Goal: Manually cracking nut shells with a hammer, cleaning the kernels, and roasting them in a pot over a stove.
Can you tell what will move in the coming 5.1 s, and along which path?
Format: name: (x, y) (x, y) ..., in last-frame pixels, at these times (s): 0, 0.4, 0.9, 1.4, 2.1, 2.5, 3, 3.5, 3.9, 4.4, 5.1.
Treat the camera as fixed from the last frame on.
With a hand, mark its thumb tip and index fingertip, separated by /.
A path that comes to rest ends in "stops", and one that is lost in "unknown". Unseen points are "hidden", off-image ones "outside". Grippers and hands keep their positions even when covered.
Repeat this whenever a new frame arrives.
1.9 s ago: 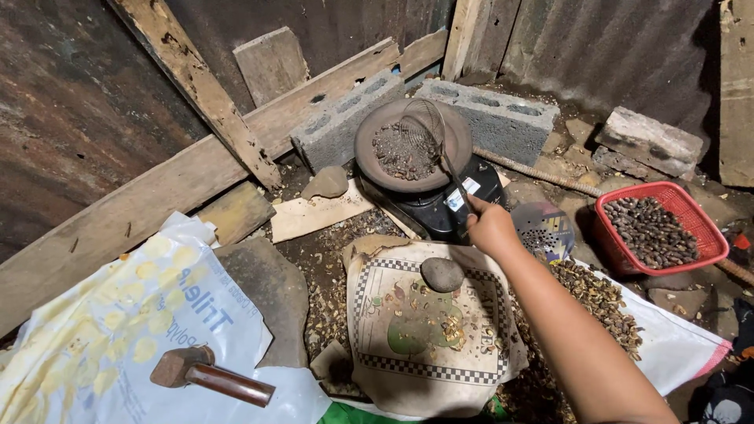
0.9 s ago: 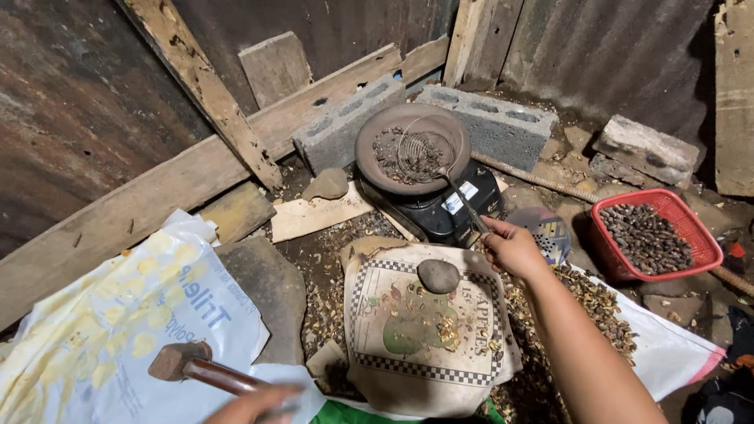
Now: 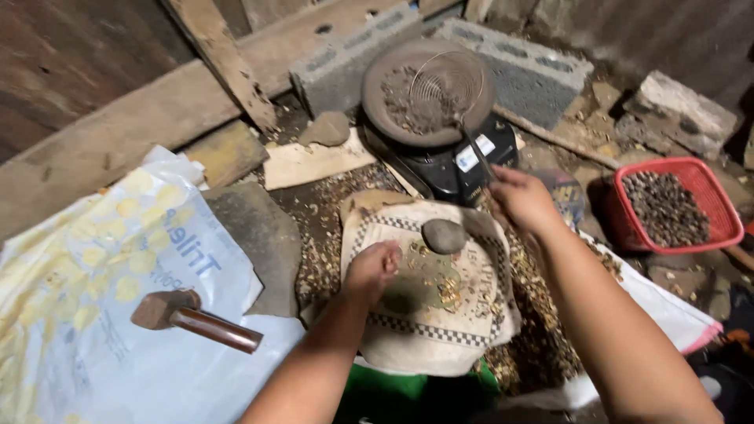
wire skimmer with long handle: (457, 119) (436, 115) stops
round grey stone: (444, 236) (438, 235) (432, 279) (435, 279) (418, 270) (414, 276) (399, 263) (397, 258) (390, 255) (386, 262) (442, 276)
left hand: (391, 249)/(391, 256) (411, 290)/(413, 280) (415, 299)/(412, 287) (400, 286)/(398, 278) (378, 292)/(383, 278) (396, 279)/(393, 252) (375, 296)/(376, 284) (381, 271)/(377, 248) (385, 288)/(369, 255) (384, 287)/(365, 257) (386, 360)/(385, 341)
right hand: (493, 186)/(490, 167) (433, 258)/(434, 228) (432, 294)/(433, 266) (431, 290)/(440, 264) (414, 278)/(424, 255) (414, 291)/(414, 263) (399, 275)/(402, 249) (399, 271)/(399, 245) (390, 267)/(394, 242) (387, 273)/(385, 251) (463, 315)/(448, 278)

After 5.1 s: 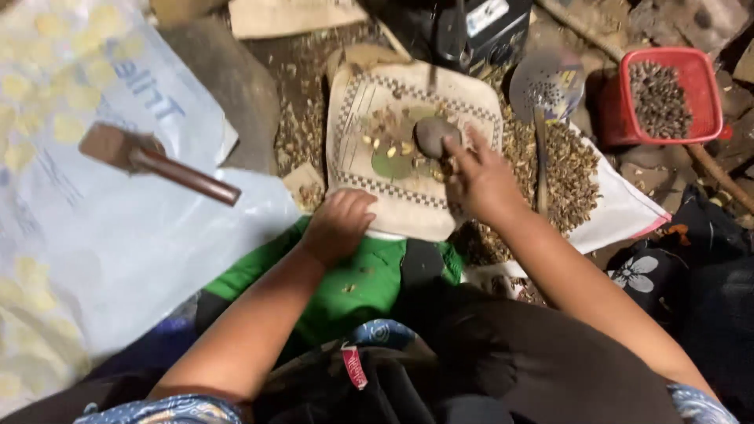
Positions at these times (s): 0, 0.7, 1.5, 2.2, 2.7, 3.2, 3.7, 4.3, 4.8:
round grey stone: (436, 135) (436, 135) (429, 123) (412, 118) (453, 135) (453, 135) (453, 135) (431, 156) (406, 171)
left hand: (372, 218)/(372, 199) (372, 278)/(378, 276) (399, 133)/(401, 124) (384, 133)/(391, 117) (360, 141)/(370, 125) (403, 170)/(406, 160) (408, 179)/(407, 177) (390, 181)/(388, 167) (386, 182)/(386, 165)
right hand: (454, 180)/(445, 138) (456, 165)/(459, 146) (426, 131)/(437, 104) (408, 117)/(419, 102) (426, 156)/(412, 140) (406, 160)/(414, 170) (410, 162)/(413, 184) (424, 143)/(422, 137) (402, 173)/(415, 156)

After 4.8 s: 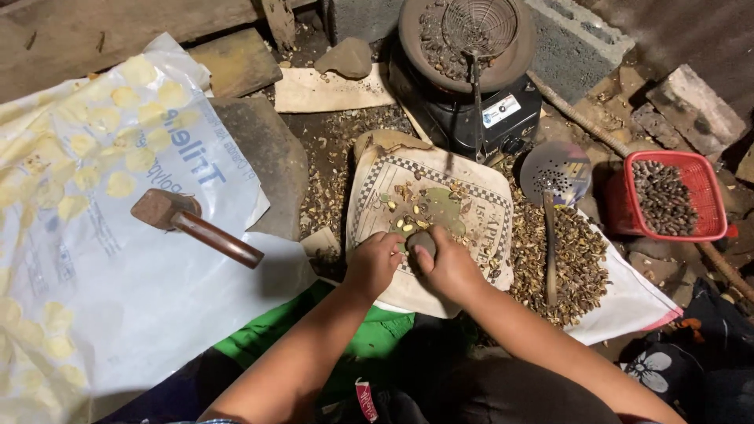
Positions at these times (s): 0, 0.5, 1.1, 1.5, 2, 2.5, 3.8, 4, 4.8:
round grey stone: (421, 246) (436, 233) (466, 216) stops
metal hammer with brown handle: (192, 224) (192, 224) (192, 224) (192, 224) (192, 224) (192, 224) (192, 224) (192, 224) (174, 178)
handful of pale shelled kernels: (404, 223) (404, 223) (386, 216) (389, 209) (393, 215) (398, 222) (371, 202) hidden hidden
left hand: (401, 257)/(402, 242) (408, 268)/(405, 249) (383, 218)/(382, 227) (388, 207)/(391, 204) (368, 223)/(370, 235) (401, 229)/(400, 219) (367, 179)/(379, 180) (191, 113)/(207, 100) (129, 194)/(127, 193)
right hand: (417, 251)/(430, 234) (436, 253)/(439, 224) (417, 209)/(419, 208) (429, 198)/(412, 201) (448, 84)/(454, 73) (420, 212)/(414, 204) (386, 195)/(391, 176) (260, 203)/(255, 183) (166, 192)/(196, 178)

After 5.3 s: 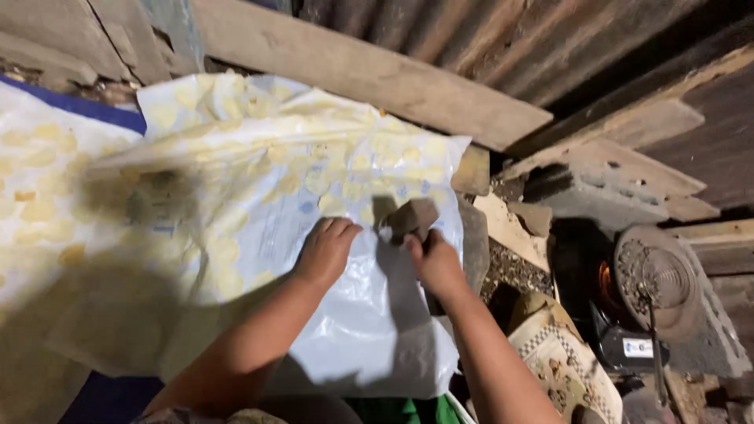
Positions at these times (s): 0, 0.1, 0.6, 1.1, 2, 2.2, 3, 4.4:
metal hammer with brown handle: (418, 236) (428, 239) (461, 242) (426, 243) (464, 228) (378, 252) (440, 234) (369, 240)
left hand: (345, 246)/(357, 235) (352, 244)/(361, 234) (374, 245)/(370, 240) (351, 255)/(350, 250) (355, 242)/(348, 235) (326, 258)/(324, 251) (347, 244)/(344, 225) (324, 261)/(318, 225)
right hand: (409, 238)/(426, 243) (414, 244)/(432, 241) (443, 246)/(448, 238) (408, 252)/(426, 250) (435, 234)/(432, 229) (368, 263)/(390, 250) (408, 245)/(411, 244) (362, 246)/(382, 244)

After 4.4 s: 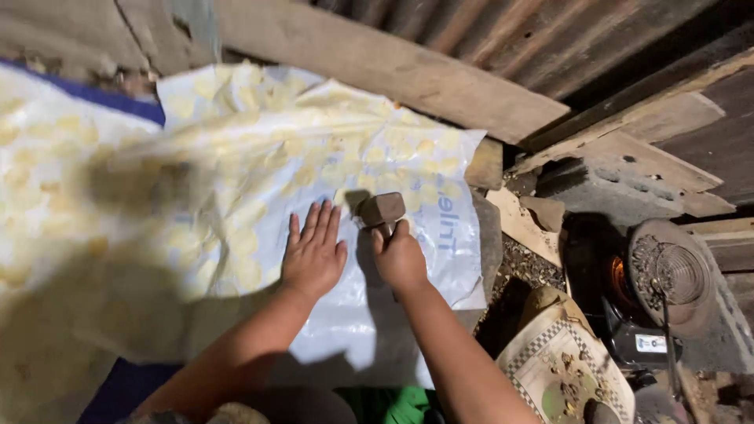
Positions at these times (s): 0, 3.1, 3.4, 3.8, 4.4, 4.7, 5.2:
wire skimmer with long handle: (663, 297) (720, 328) (731, 337) (731, 343) (708, 334) (735, 351) (734, 338)
left hand: (342, 243)/(336, 208) (334, 309)/(342, 306) (334, 313)/(341, 309) (358, 333)/(369, 319) (408, 373)/(421, 343) (545, 318)/(535, 305) (545, 314)/(555, 327)
right hand: (380, 229)/(399, 227) (678, 380)/(675, 362) (681, 385)/(686, 368) (681, 386)/(687, 372) (675, 388)/(672, 368) (694, 422)/(692, 396) outside

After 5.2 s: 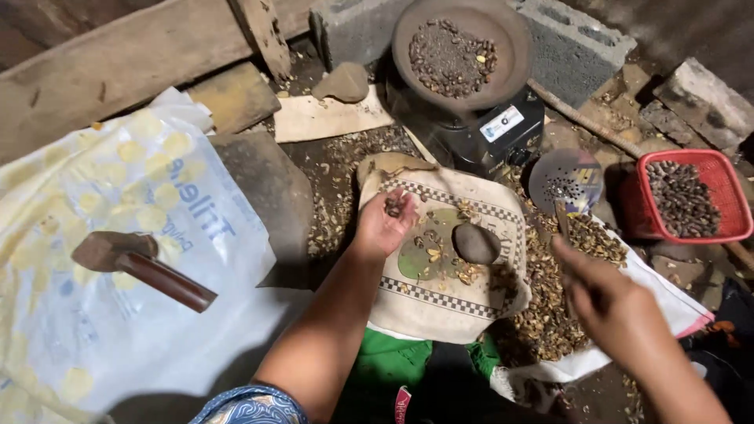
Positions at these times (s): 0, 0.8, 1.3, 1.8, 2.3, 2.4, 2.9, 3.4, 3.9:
wire skimmer with long handle: (469, 92) (450, 73) stops
round grey stone: (475, 244) (453, 227) (452, 245) (451, 243) (424, 238) (437, 233) (436, 233) (425, 228) (424, 229)
handful of dark roasted nuts: (394, 206) (415, 230) (432, 249) (416, 248) hidden hidden hidden hidden hidden
left hand: (381, 191)/(400, 194) (415, 247)/(413, 237) (436, 255)/(427, 243) (412, 251)/(412, 239) (411, 249)/(410, 233) (408, 249)/(408, 234) (414, 251)/(410, 237) (402, 246)/(399, 236) (393, 247)/(392, 224)
right hand: (564, 282)/(551, 238) (446, 249)/(444, 230) (449, 257)/(455, 225) (446, 244)/(452, 221) (429, 249)/(427, 222) (434, 247)/(432, 220) (433, 250)/(434, 227) (426, 242)/(427, 216) (421, 244)/(419, 218)

